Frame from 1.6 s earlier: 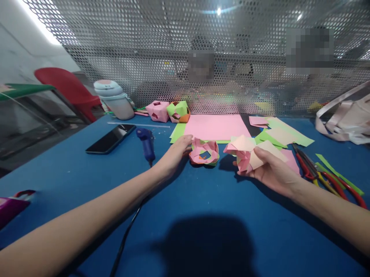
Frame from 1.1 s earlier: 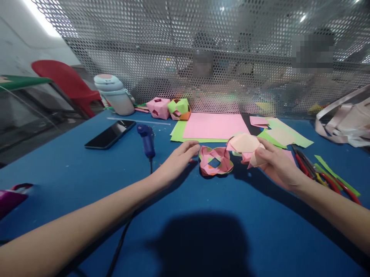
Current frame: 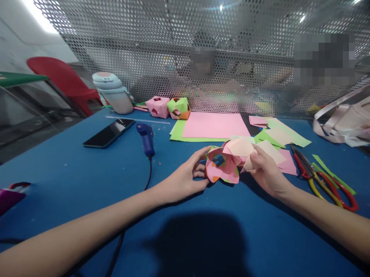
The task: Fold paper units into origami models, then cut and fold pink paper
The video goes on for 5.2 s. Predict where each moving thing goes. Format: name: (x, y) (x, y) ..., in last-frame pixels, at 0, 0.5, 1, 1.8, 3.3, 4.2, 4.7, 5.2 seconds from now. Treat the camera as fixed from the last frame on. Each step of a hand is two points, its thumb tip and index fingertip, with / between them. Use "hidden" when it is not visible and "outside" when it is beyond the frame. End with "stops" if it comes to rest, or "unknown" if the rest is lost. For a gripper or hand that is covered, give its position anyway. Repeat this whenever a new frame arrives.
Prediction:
orange, green and pink origami half: (220, 166) (220, 180) (223, 185) (223, 176) (228, 190) (230, 194) (231, 187) (232, 184)
peach and pink origami half: (241, 152) (247, 169) (255, 176) (265, 175) (266, 197) (257, 201) (256, 202) (260, 196)
left hand: (210, 183)/(213, 148) (218, 169)/(219, 153) (224, 185)/(225, 167) (224, 180)/(221, 159) (233, 214)/(225, 163) (227, 220)/(231, 162) (234, 216)/(234, 166) (235, 215)/(236, 171)
right hand: (250, 152)/(241, 143) (257, 176)/(254, 150) (266, 191)/(262, 155) (276, 193)/(273, 153) (273, 224)/(277, 173) (265, 215)/(265, 171) (260, 229)/(271, 200) (251, 215)/(270, 182)

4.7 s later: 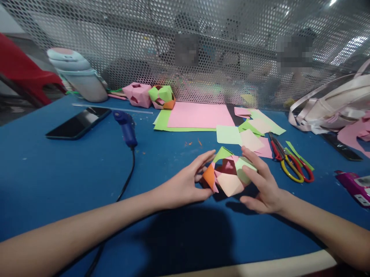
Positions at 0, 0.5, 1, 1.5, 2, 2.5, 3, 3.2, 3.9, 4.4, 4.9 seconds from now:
orange, green and pink origami half: (214, 170) (216, 167) (219, 170) (218, 177) (220, 175) (220, 176) (220, 174) (218, 173) (217, 170) (218, 171) (220, 173)
peach and pink origami half: (234, 178) (238, 173) (239, 178) (244, 186) (252, 186) (249, 180) (249, 177) (247, 176) (241, 176) (239, 177) (243, 179)
left hand: (217, 192)/(217, 151) (217, 192)/(219, 155) (216, 189)/(219, 163) (219, 202)/(220, 154) (217, 197)/(221, 153) (216, 195)/(219, 151) (218, 197)/(224, 151) (217, 195)/(222, 152) (217, 189)/(221, 152) (217, 189)/(222, 152) (216, 192)/(225, 156)
right hand: (238, 200)/(245, 172) (231, 191)/(244, 158) (230, 191)/(243, 164) (242, 201)/(240, 172) (255, 204)/(246, 172) (248, 199)/(241, 166) (250, 195)/(239, 162) (251, 193)/(240, 161) (238, 206)/(241, 163) (230, 195)/(238, 162) (234, 188)/(242, 166)

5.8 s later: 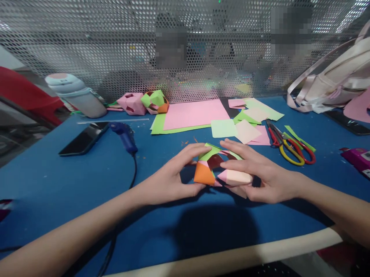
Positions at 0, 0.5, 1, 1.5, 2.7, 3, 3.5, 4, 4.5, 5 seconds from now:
orange, green and pink origami half: (206, 165) (206, 164) (207, 164) (208, 164) (212, 166) (213, 167) (213, 170) (213, 174) stops
left hand: (201, 184)/(214, 150) (203, 180)/(212, 148) (205, 180)/(213, 148) (207, 180)/(213, 148) (212, 181)/(214, 151) (214, 183)/(216, 152) (212, 184)/(214, 154) (210, 186)/(213, 159) (211, 185)/(212, 159) (212, 188)/(216, 160)
right hand: (239, 185)/(221, 167) (238, 183)/(219, 166) (241, 178)/(217, 163) (231, 180)/(218, 164) (229, 178)/(230, 180) (230, 179)/(227, 174) (230, 179)/(226, 150) (234, 175)/(225, 149) (234, 172)/(224, 151) (237, 171)/(223, 151)

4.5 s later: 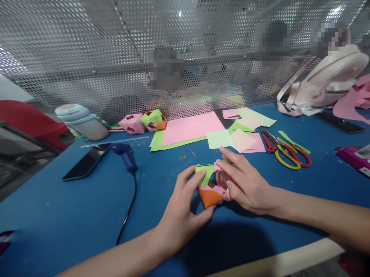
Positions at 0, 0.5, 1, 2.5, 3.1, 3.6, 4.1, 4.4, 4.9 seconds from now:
orange, green and pink origami half: (209, 187) (211, 188) (212, 191) (197, 188) (195, 187) (198, 186) (199, 184) (200, 184) (200, 175)
peach and pink origami half: (225, 182) (226, 184) (226, 186) (215, 195) (216, 190) (215, 183) (216, 180) (215, 182) (212, 185)
left hand: (209, 198)/(206, 172) (210, 201)/(210, 173) (211, 203)/(215, 174) (210, 201)/(209, 173) (205, 200)/(208, 180) (206, 202)/(209, 177) (208, 197)/(209, 175) (207, 195)/(210, 169) (199, 190)/(206, 188)
right hand: (229, 183)/(218, 163) (232, 181)/(215, 164) (229, 187)/(218, 169) (206, 180)/(203, 166) (215, 204)/(194, 168) (210, 191)/(195, 160) (213, 190)/(199, 156) (212, 192)/(198, 159) (220, 194)/(206, 166)

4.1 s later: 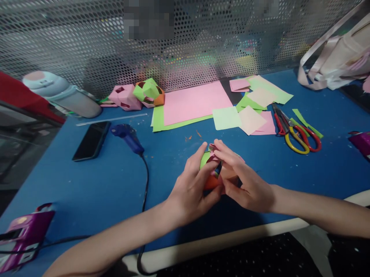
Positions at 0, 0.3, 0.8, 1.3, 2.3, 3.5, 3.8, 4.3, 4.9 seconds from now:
orange, green and pink origami half: (209, 171) (210, 171) (209, 161) (210, 167) (209, 169) (211, 166) stops
peach and pink origami half: (228, 172) (227, 173) (225, 176) (227, 179) stops
pink and pale green paper unit: hidden hidden hidden (221, 143) (221, 143) (221, 143) (221, 143) (220, 138) (213, 134)
left hand: (219, 184)/(220, 164) (218, 182)/(221, 159) (210, 177)/(217, 175) (212, 179)/(221, 164) (201, 186)/(220, 163) (211, 184)/(215, 156) (201, 159)/(204, 146) (212, 138)/(217, 140) (215, 136)/(215, 126)
right hand: (226, 181)/(213, 153) (224, 182)/(212, 156) (233, 186)/(222, 164) (228, 186)/(221, 170) (226, 181)/(220, 172) (247, 158)/(237, 149) (244, 144)/(236, 140) (230, 142)/(226, 145) (238, 141)/(227, 129)

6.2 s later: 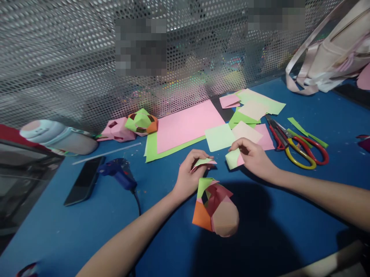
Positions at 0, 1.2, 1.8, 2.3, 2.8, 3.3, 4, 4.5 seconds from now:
pink and pale green paper unit: (205, 163) (200, 164) (199, 169) (203, 165) (204, 163) (205, 165) (207, 167) (208, 168)
pink and pale green paper unit: (234, 158) (221, 163) (227, 163) (225, 164) (225, 158) (223, 159) (223, 166) (223, 167)
left hand: (208, 162)/(207, 161) (204, 164)/(201, 161) (204, 168)/(198, 166) (207, 163)/(205, 161) (210, 162)/(212, 158) (209, 163)/(214, 158) (211, 165)/(218, 159) (215, 168)/(216, 153)
right hand: (235, 153)/(233, 151) (229, 159)/(232, 162) (232, 158)/(237, 158) (229, 159)/(237, 161) (224, 160)/(236, 159) (226, 161)/(217, 152) (227, 166)/(217, 158) (220, 178)/(211, 155)

